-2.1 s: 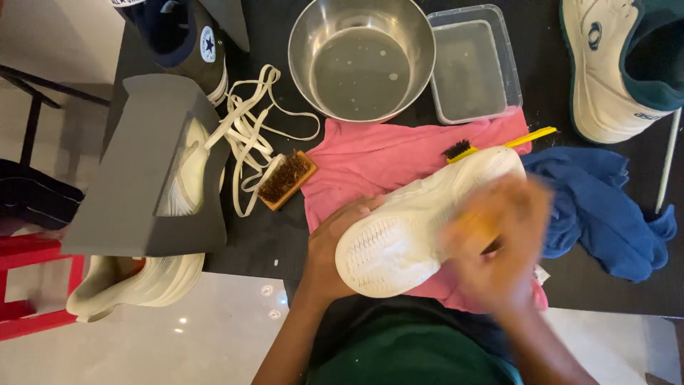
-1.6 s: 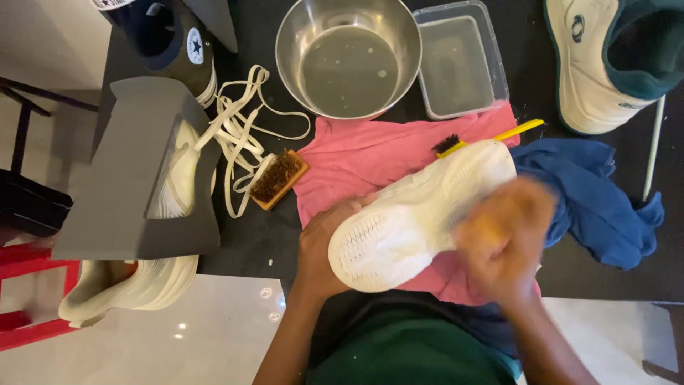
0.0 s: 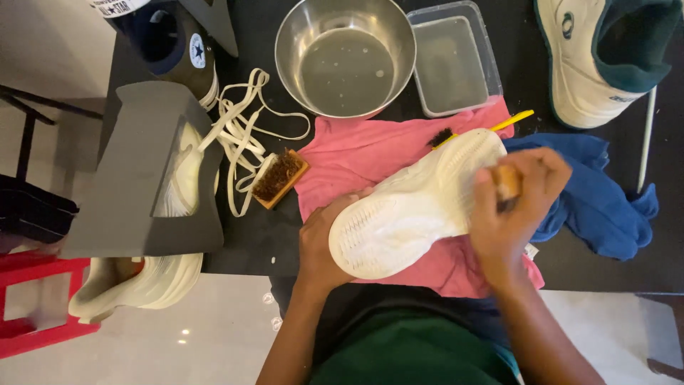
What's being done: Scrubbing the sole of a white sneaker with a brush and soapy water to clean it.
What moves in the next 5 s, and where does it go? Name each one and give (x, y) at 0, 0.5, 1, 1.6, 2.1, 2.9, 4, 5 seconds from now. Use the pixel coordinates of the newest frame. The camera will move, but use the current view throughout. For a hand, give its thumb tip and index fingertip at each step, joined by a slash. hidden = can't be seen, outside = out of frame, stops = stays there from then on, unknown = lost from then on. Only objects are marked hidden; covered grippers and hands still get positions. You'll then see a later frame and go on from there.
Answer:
wooden brush with blue bristles: (509, 182) (452, 244) (496, 215) (413, 250) (445, 240) (394, 245) (348, 260) (480, 163)
left hand: (390, 244)/(357, 197) (386, 243)/(355, 200) (380, 247)/(356, 202) (386, 242)/(356, 199) (382, 244)/(352, 198) (375, 243)/(354, 199) (359, 227)/(353, 199) (373, 241)/(353, 199)
right hand: (480, 171)/(499, 171) (420, 273)/(443, 228) (489, 222)/(496, 196) (384, 287)/(399, 235) (418, 280)/(434, 219) (364, 285)/(378, 231) (320, 288)/(322, 249) (470, 162)/(479, 144)

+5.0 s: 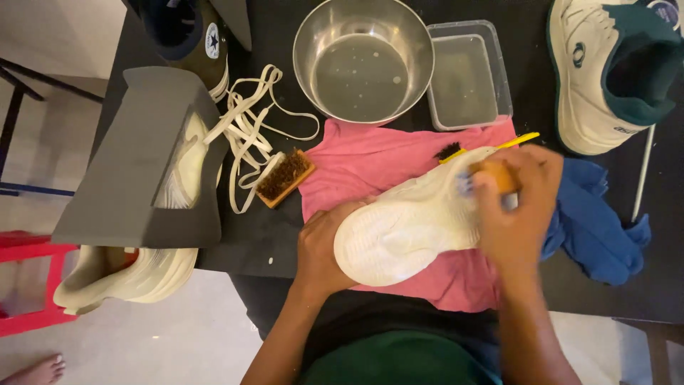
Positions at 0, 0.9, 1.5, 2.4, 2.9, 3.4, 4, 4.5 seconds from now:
wooden brush with blue bristles: (494, 178) (513, 220) (453, 263) (425, 257) (430, 203) (489, 180) (486, 241) (435, 286)
left hand: (379, 248)/(362, 204) (381, 249)/(362, 204) (382, 251)/(360, 204) (385, 253)/(361, 205) (381, 254)/(362, 205) (385, 256)/(361, 207) (385, 258)/(363, 208) (393, 265)/(365, 211)
right hand: (483, 176)/(494, 159) (478, 209)/(498, 207) (412, 275)/(435, 242) (384, 272)/(397, 257) (393, 207)/(411, 182) (451, 179)/(468, 164) (452, 239)/(464, 231) (399, 294)/(416, 277)

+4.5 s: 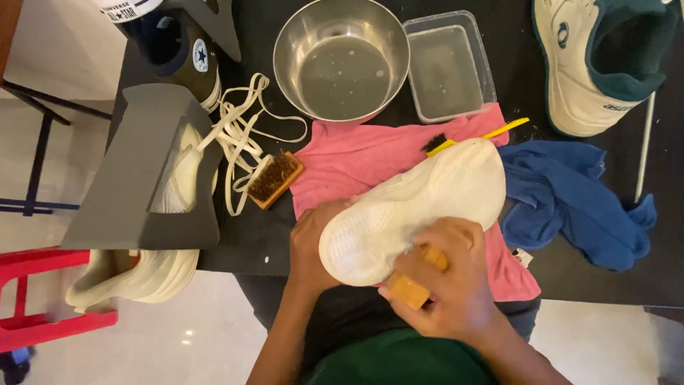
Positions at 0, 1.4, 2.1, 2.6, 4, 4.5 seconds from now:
white sneaker without laces: (414, 209) (410, 210) (412, 211) (409, 214) (414, 207) (415, 194)
wooden brush with blue bristles: (417, 276) (502, 180) (455, 261) (476, 228) (394, 279) (360, 252)
left hand: (380, 258)/(349, 207) (374, 253)/(349, 204) (370, 251)/(350, 210) (378, 255)/(353, 207) (369, 250)/(349, 205) (354, 228)/(352, 206)
right hand: (382, 286)/(398, 268) (477, 166)/(496, 163) (422, 261)/(440, 246) (451, 219)/(469, 211) (357, 291)/(369, 265) (320, 297)/(316, 274)

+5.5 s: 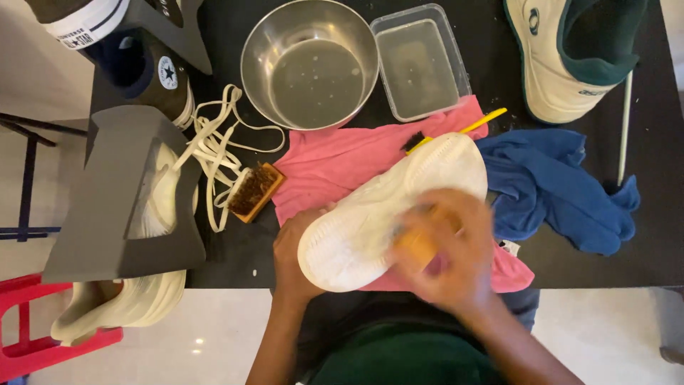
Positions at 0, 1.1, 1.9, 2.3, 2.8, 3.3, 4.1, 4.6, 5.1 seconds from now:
wooden brush with blue bristles: (425, 237) (484, 208) (473, 205) (441, 230) (439, 221) (472, 173) (473, 184) (470, 197) (413, 246)
left hand: (351, 255)/(326, 214) (351, 240)/(326, 213) (365, 250)/(328, 208) (351, 252)/(328, 216) (347, 249)/(327, 216) (347, 247)/(324, 215) (356, 246)/(325, 210) (355, 243)/(325, 208) (350, 253)/(323, 210)
right hand: (392, 241)/(402, 220) (470, 182)/(450, 209) (451, 179)/(444, 206) (414, 210)/(413, 223) (418, 206)/(414, 227) (491, 187)/(467, 162) (444, 195)/(472, 158) (435, 203)/(465, 180) (372, 262)/(398, 236)

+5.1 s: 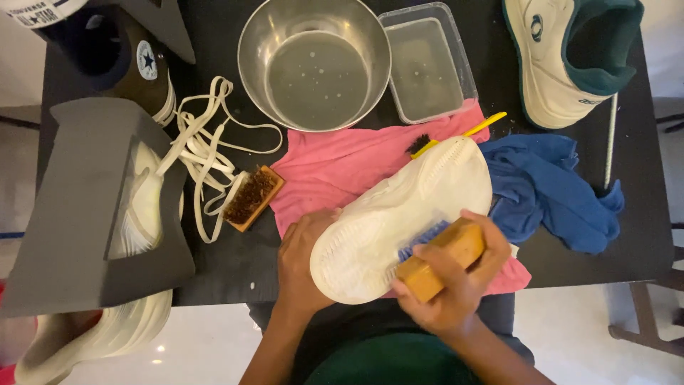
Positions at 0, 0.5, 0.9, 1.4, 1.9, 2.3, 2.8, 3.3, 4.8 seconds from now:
white sneaker without laces: (402, 218) (403, 216) (408, 214) (403, 216) (399, 215) (402, 214) (404, 212) (415, 206) (399, 222)
wooden brush with blue bristles: (439, 258) (479, 248) (497, 211) (470, 208) (442, 235) (453, 247) (410, 269) (352, 283) (452, 241)
left hand: (365, 263)/(337, 219) (366, 266)/(336, 217) (373, 269)/(339, 214) (369, 263)/(338, 212) (365, 269)/(335, 216) (364, 262)/(337, 216) (376, 277)/(338, 218) (341, 253)/(340, 219) (370, 274)/(340, 227)
right hand: (396, 274)/(423, 247) (444, 247)/(463, 241) (444, 227)/(465, 211) (429, 216)/(449, 194) (420, 241)/(430, 223) (424, 251)/(441, 230) (383, 284)/(378, 281) (307, 328)/(325, 280) (410, 254)/(432, 224)

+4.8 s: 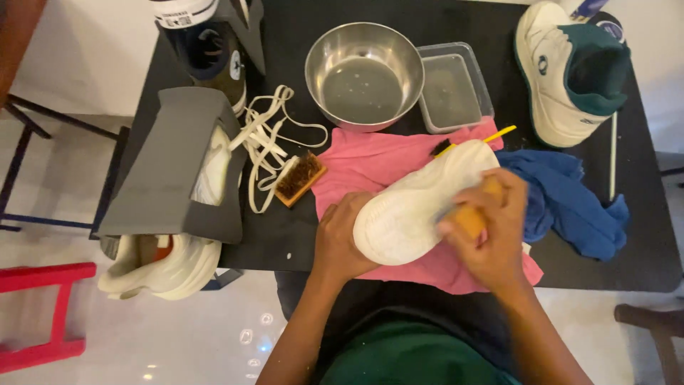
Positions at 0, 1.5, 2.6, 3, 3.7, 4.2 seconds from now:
white sneaker without laces: (425, 203) (441, 206) stops
wooden brush with blue bristles: (473, 211) (444, 39) (463, 82) (461, 82) (496, 40) (504, 35)
left hand: (398, 245)/(376, 199) (362, 183)/(392, 157) (435, 146)/(443, 146) (432, 144)/(444, 138) (431, 141)/(443, 135) (432, 144)/(442, 143)
right hand: (437, 221)/(456, 197) (420, 74)/(442, 13) (472, 116)/(439, 64) (471, 113)/(439, 61) (498, 80)/(477, 19) (502, 77)/(490, 15)

